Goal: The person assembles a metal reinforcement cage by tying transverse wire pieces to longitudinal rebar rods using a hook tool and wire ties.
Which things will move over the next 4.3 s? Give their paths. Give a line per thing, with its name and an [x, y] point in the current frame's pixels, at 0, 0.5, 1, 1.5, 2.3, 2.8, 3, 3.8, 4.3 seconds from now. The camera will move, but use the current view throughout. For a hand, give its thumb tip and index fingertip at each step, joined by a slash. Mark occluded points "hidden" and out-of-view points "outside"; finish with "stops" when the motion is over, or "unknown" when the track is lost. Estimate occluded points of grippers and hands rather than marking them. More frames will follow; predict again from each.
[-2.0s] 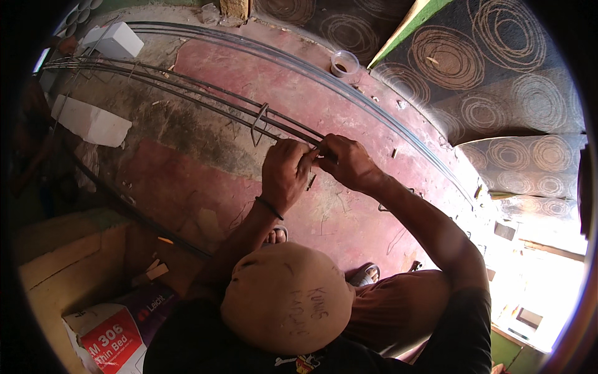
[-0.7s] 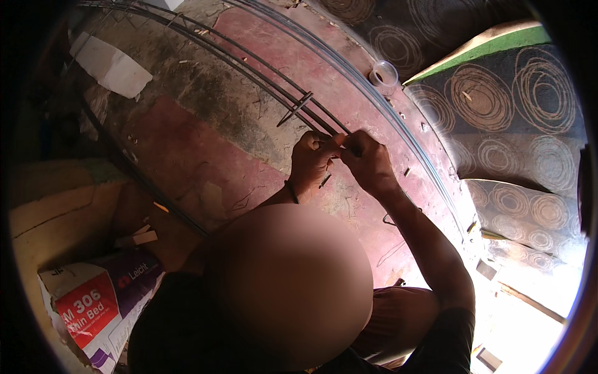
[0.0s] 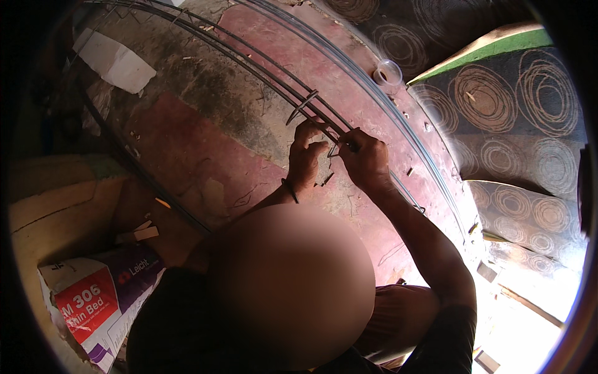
rectangular steel stirrup: [339, 147] [344, 144] [346, 148] [355, 150] [353, 152] [354, 147] [355, 144] [349, 152] [349, 147]
left hand: [326, 135]/[323, 128] [331, 143]/[335, 140] [334, 150]/[338, 145] [343, 159]/[343, 155] [349, 162]/[351, 150] [349, 157]/[351, 150] [347, 157]/[349, 149] [340, 162]/[339, 161] [329, 157]/[335, 149]
right hand: [342, 144]/[345, 140] [356, 158]/[361, 145] [358, 164]/[365, 157] [360, 164]/[367, 161] [364, 156]/[366, 153] [364, 148]/[367, 144] [367, 144]/[371, 141] [340, 175]/[345, 174] [337, 171]/[345, 165]

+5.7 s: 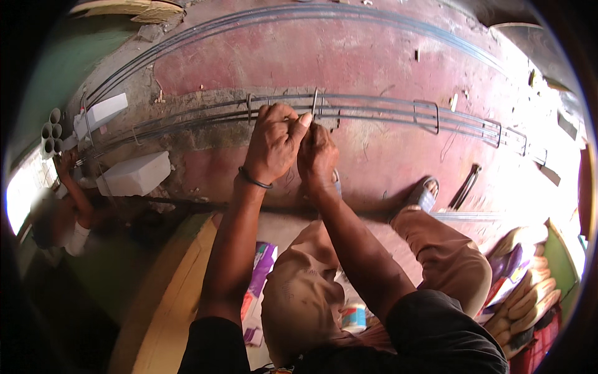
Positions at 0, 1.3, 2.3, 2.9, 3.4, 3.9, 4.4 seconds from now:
black steel pincers: [465, 187] [465, 187] [468, 182] [441, 199] [332, 164] [299, 177] [312, 167]
coiled thin tie wire: [312, 125] [301, 153] hidden hidden [303, 153] [304, 169] [303, 174]
left hand: [308, 118]/[297, 129] [320, 113]/[312, 101] [293, 233]/[289, 218] [298, 154]/[270, 136] [309, 157]/[305, 147] [303, 146]/[309, 149] [301, 149]/[306, 150]
right hand: [306, 130]/[309, 131] [316, 131]/[312, 130] [448, 189]/[462, 190] [408, 216]/[406, 209] [342, 205]/[344, 187] [317, 231]/[312, 199] [315, 220]/[317, 185]

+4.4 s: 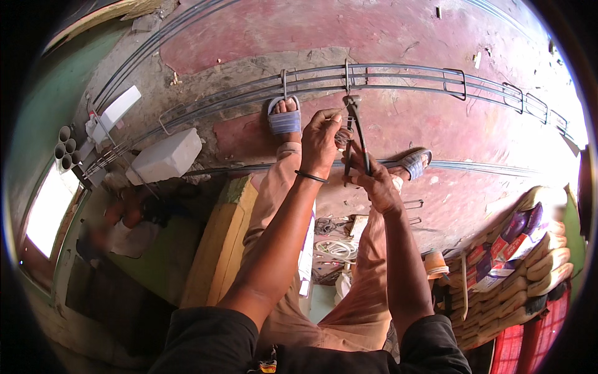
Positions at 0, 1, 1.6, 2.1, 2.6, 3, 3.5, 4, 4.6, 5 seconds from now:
black steel pincers: [356, 139] [352, 134] [370, 127] [422, 107] [429, 101] [390, 134] [395, 137] [440, 112] [443, 115] [398, 129]
coiled thin tie wire: [342, 137] hidden hidden [388, 111] [399, 102] [362, 117] [369, 118] [394, 106] [416, 104] [365, 110]
left hand: [338, 115]/[342, 114] [369, 115]/[366, 123] [368, 122]/[372, 117] [360, 50]/[374, 61] [374, 55]/[370, 59] [359, 58]/[355, 59] [358, 58]/[361, 63] [367, 64]/[365, 65] [366, 68]/[365, 69] [363, 71]/[360, 70]
right hand: [355, 178]/[353, 144] [355, 167]/[365, 154] [386, 167]/[407, 128] [430, 133]/[420, 96] [424, 115]/[419, 101] [361, 149]/[357, 153] [364, 156]/[365, 155] [422, 127]/[406, 80] [428, 125]/[423, 113] [354, 142]/[352, 142]

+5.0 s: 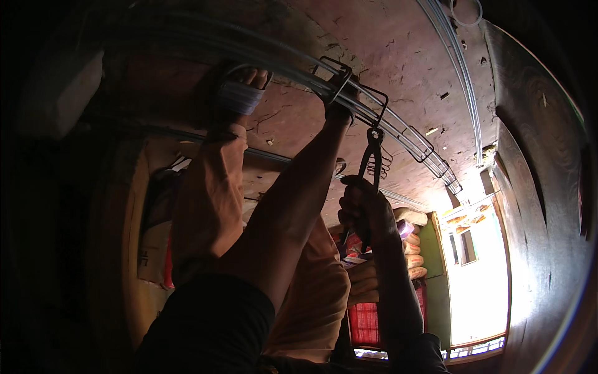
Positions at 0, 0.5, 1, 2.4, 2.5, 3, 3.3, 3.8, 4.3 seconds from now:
black steel pincers: [370, 172] [372, 185] [374, 172] [376, 160] [370, 162] [366, 186] [354, 176] [378, 168] [357, 188]
coiled thin tie wire: [379, 164] [383, 168] [381, 164] [375, 150] [366, 154] [373, 162] [353, 153] [376, 157] [359, 165]
left hand: [349, 85]/[347, 82] [343, 115]/[348, 115] [374, 149]/[380, 158] [362, 71]/[356, 77] [359, 74]/[356, 82] [356, 69]/[353, 79] [354, 70]/[354, 80] [355, 71]/[356, 81] [361, 75]/[360, 87]
right hand: [356, 188]/[345, 180] [373, 189]/[346, 192] [361, 208]/[393, 182] [385, 191]/[395, 166] [374, 194]/[382, 173] [367, 206]/[350, 195] [340, 204]/[339, 186] [377, 198]/[399, 176] [357, 197]/[341, 198]

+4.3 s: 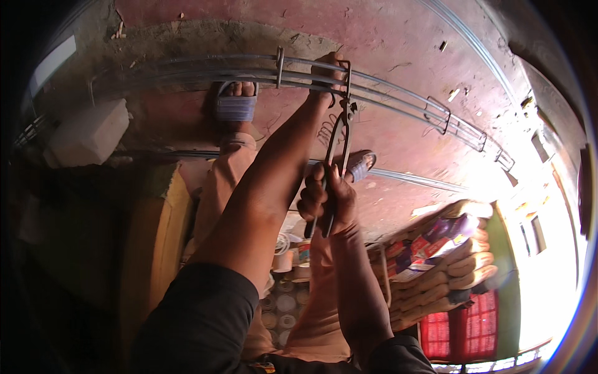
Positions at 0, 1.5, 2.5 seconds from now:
black steel pincers: [336, 157] [339, 140] [339, 115]
left hand: [334, 53]/[339, 65] [322, 107]/[317, 120] [270, 93]/[273, 95]
right hand: [340, 167]/[319, 171] [344, 167]/[345, 166] [367, 124]/[344, 112]

